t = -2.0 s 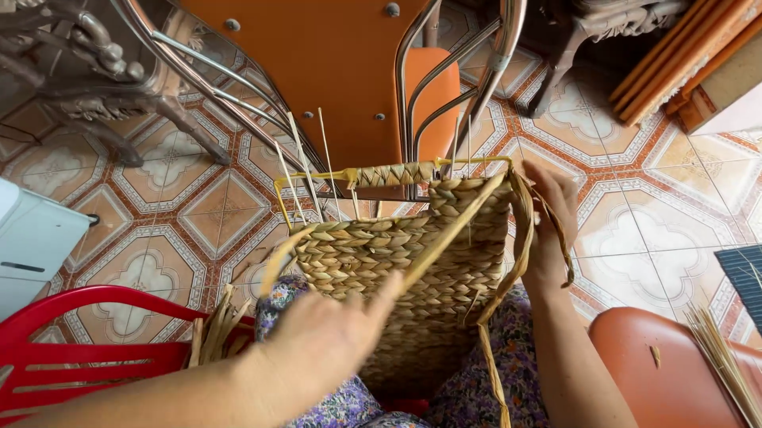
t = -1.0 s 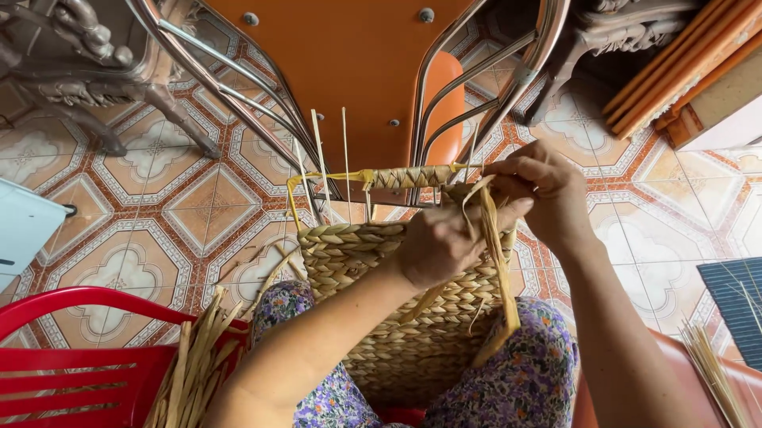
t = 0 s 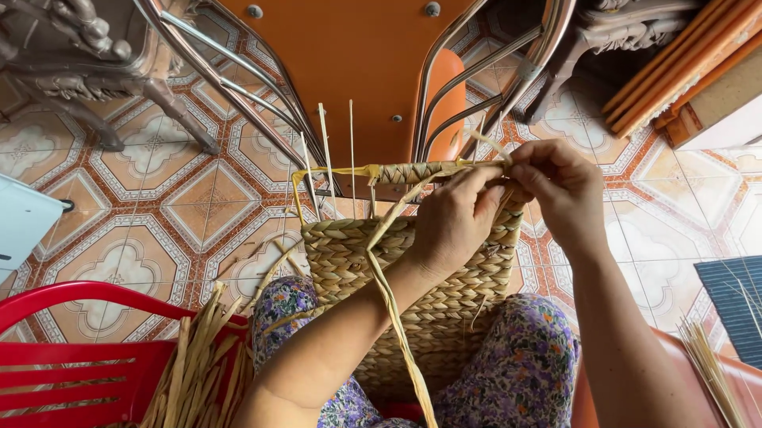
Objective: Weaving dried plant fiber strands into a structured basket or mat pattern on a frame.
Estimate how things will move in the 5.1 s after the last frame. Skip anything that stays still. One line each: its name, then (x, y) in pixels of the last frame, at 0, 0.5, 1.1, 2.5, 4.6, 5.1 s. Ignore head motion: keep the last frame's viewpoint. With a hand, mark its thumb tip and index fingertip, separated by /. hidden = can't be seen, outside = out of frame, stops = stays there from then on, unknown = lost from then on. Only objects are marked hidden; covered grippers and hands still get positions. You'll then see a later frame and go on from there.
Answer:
metal scissors: hidden hidden hidden hidden outside (535, 248)
long dried fiber strand: (373, 256) (351, 213) (336, 274) (511, 268) (351, 222) (336, 227)
shorter dried fiber strand: (474, 243) (467, 252) (473, 249) hidden (437, 298) (454, 279)
left hand: (502, 190)/(498, 171) (473, 178)/(470, 164) (444, 191)/(441, 180) (503, 263)/(524, 251) (471, 221)/(496, 212) (483, 199)/(487, 192)
right hand: (519, 169)/(517, 159) (517, 182)/(517, 170) (521, 159)/(527, 156) (500, 175)/(497, 170) outside (538, 292)/(561, 251)

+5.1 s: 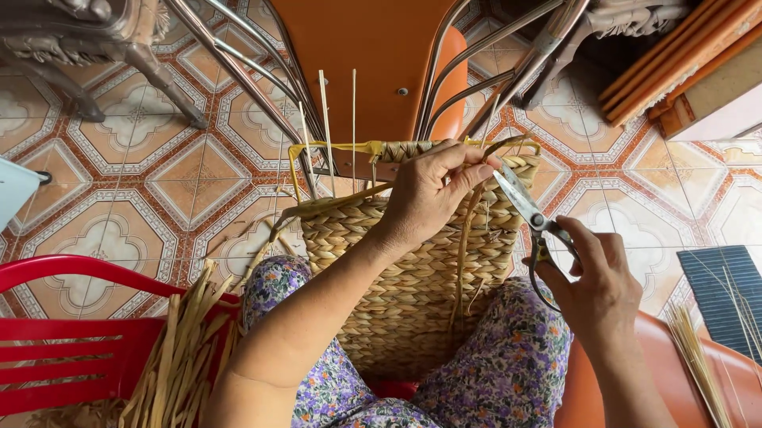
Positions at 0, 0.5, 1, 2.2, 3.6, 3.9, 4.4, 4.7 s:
woven fiber basket on wire frame: (411, 262) (414, 261) (416, 255) (413, 260) (409, 259) (408, 257) (428, 249) (429, 254)
metal scissors: (536, 221) (666, 320) hidden hidden hidden hidden hidden hidden
long dried fiber strand: (339, 202) (360, 195) (360, 195) (389, 70) (367, 151) (365, 133) (388, 233) (402, 242)
shorter dried fiber strand: (463, 250) (465, 243) (484, 189) hidden hidden (437, 182) (409, 253) (467, 207)
left hand: (489, 170)/(493, 163) (322, 132)/(293, 103) (486, 205)/(466, 187) (494, 181)/(492, 169) (439, 200)/(435, 191) (441, 163)/(421, 124) (476, 155)/(479, 145) (475, 156)/(481, 141)
right hand: (538, 264)/(562, 222) (651, 349)/(682, 327) unknown

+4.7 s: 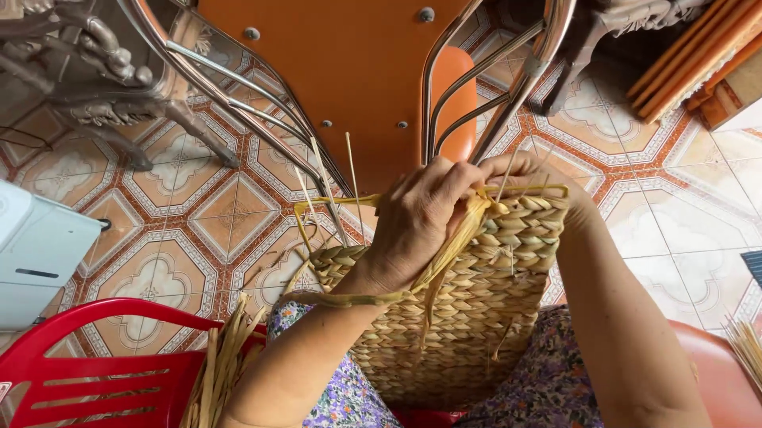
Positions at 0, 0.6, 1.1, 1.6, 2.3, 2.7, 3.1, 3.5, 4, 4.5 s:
long dried fiber strand: (405, 291) (390, 242) (424, 301) (458, 202) hidden hidden hidden hidden hidden hidden
left hand: (476, 202)/(481, 189) (480, 214)/(484, 192) (485, 210)/(489, 194) (479, 204)/(486, 189) (473, 200)/(464, 187) (456, 201)/(445, 195) (453, 198)/(446, 183) (454, 199)/(445, 180) (458, 205)/(447, 182) (458, 212)/(453, 187)
right hand: (494, 187)/(475, 186) (483, 195)/(467, 197) (491, 177)/(479, 173) (491, 181)/(475, 182) (495, 178)/(476, 170) (486, 185)/(472, 187) (481, 185)/(467, 187) (467, 181)/(457, 182) (468, 193)/(453, 192) (476, 196)/(456, 195)

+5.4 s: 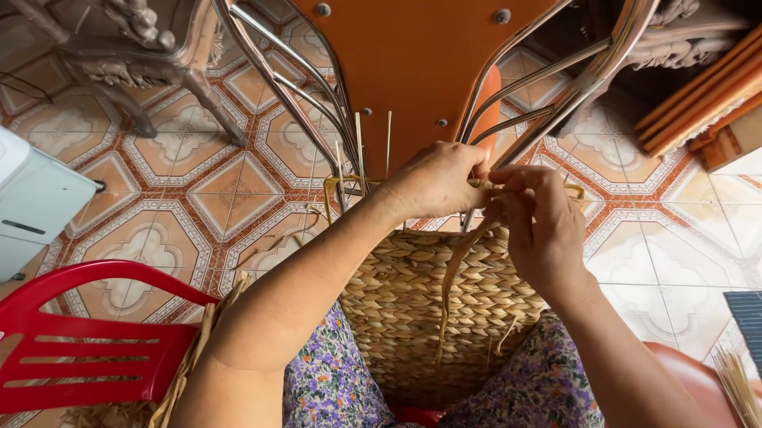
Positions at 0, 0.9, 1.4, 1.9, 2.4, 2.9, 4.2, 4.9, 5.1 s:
long dried fiber strand: hidden (477, 237) (605, 197) (577, 227) (523, 203) (533, 223) (524, 253) (532, 250) (528, 246)
shorter dried fiber strand: (448, 283) (448, 283) (448, 283) (461, 276) (432, 278) (412, 317) (580, 115) (506, 158) (513, 150)
left hand: (492, 198)/(473, 187) (490, 193)/(474, 182) (486, 190)/(486, 186) (496, 181)/(493, 185) (486, 204)/(490, 180) (472, 169)/(485, 153) (506, 203)/(512, 193) (509, 211)/(516, 198) (515, 194)/(524, 176)
right hand: (513, 187)/(518, 185) (522, 164)/(512, 159) (700, 214)/(683, 213) (472, 256)/(487, 244) (524, 240)/(512, 232) (526, 165)/(501, 156) (579, 135)/(583, 121) (519, 182)/(514, 176) (524, 183)/(510, 178)

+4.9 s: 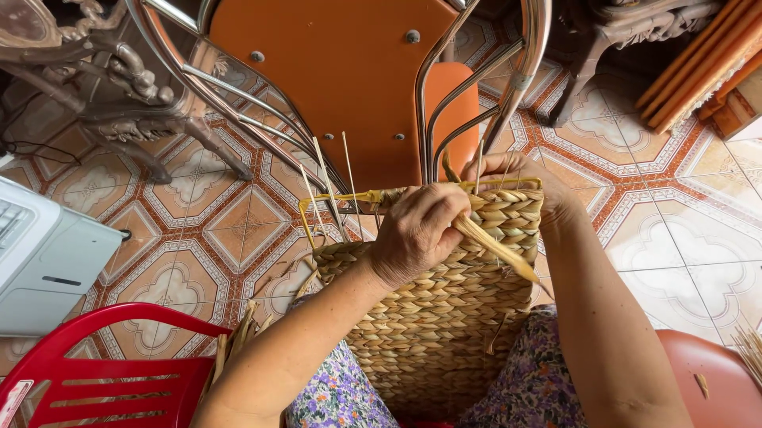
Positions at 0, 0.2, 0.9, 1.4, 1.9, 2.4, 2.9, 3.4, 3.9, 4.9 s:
long dried fiber strand: (500, 250) (495, 246) (272, 176) (381, 184) (386, 198) (407, 250) (493, 194) (519, 194) (527, 200) (506, 232)
shorter dried fiber strand: (450, 169) (454, 160) (470, 127) (482, 102) (516, 288) (435, 302) (435, 302) (435, 302) (573, 160) (523, 190)
left hand: (465, 217)/(465, 205) (466, 200)/(469, 184) (418, 169)/(417, 169) (445, 186)/(443, 174) (444, 182)/(456, 179) (462, 179)/(458, 173) (472, 181)/(475, 177) (471, 177)/(481, 178) (481, 191)/(486, 185) (476, 166)/(477, 158)
right hand: (478, 186)/(473, 181) (481, 187)/(468, 183) (534, 160)/(526, 145) (484, 103)/(476, 101) (564, 283)/(546, 273) (483, 195)/(478, 170) (501, 210)/(500, 187) (539, 210)/(561, 207) (540, 185)/(531, 181) (530, 193)/(539, 193)

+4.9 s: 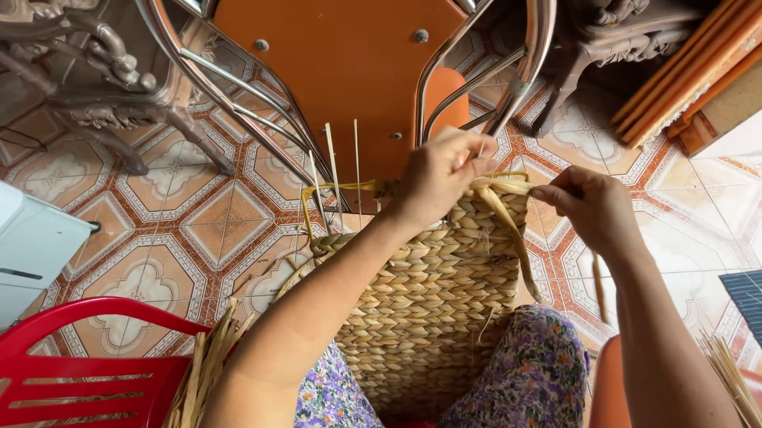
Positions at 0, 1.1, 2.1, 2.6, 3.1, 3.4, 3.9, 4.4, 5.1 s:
long dried fiber strand: (512, 232) hidden (574, 178) (533, 180) (551, 194) (567, 221) (549, 210) (548, 208) (550, 223)
shorter dried fiber strand: (536, 190) (526, 174) (553, 215) (564, 231) (539, 217) (587, 208) (589, 215) (538, 187) (540, 170)
left hand: (492, 163)/(493, 155) (499, 177)/(504, 169) (506, 163)/(502, 155) (502, 170)/(508, 167) (522, 181)/(521, 160) (520, 179)/(513, 170) (512, 213)/(523, 201) (508, 210)/(514, 198) (505, 182)/(507, 143)
right hand: (539, 195)/(547, 195) (539, 169)/(544, 168) (511, 192)/(515, 177) (562, 185)/(551, 181) (569, 224)/(571, 190) (649, 224)/(645, 205) (602, 195)/(594, 178) (536, 178)/(524, 167) (572, 170)/(566, 173)

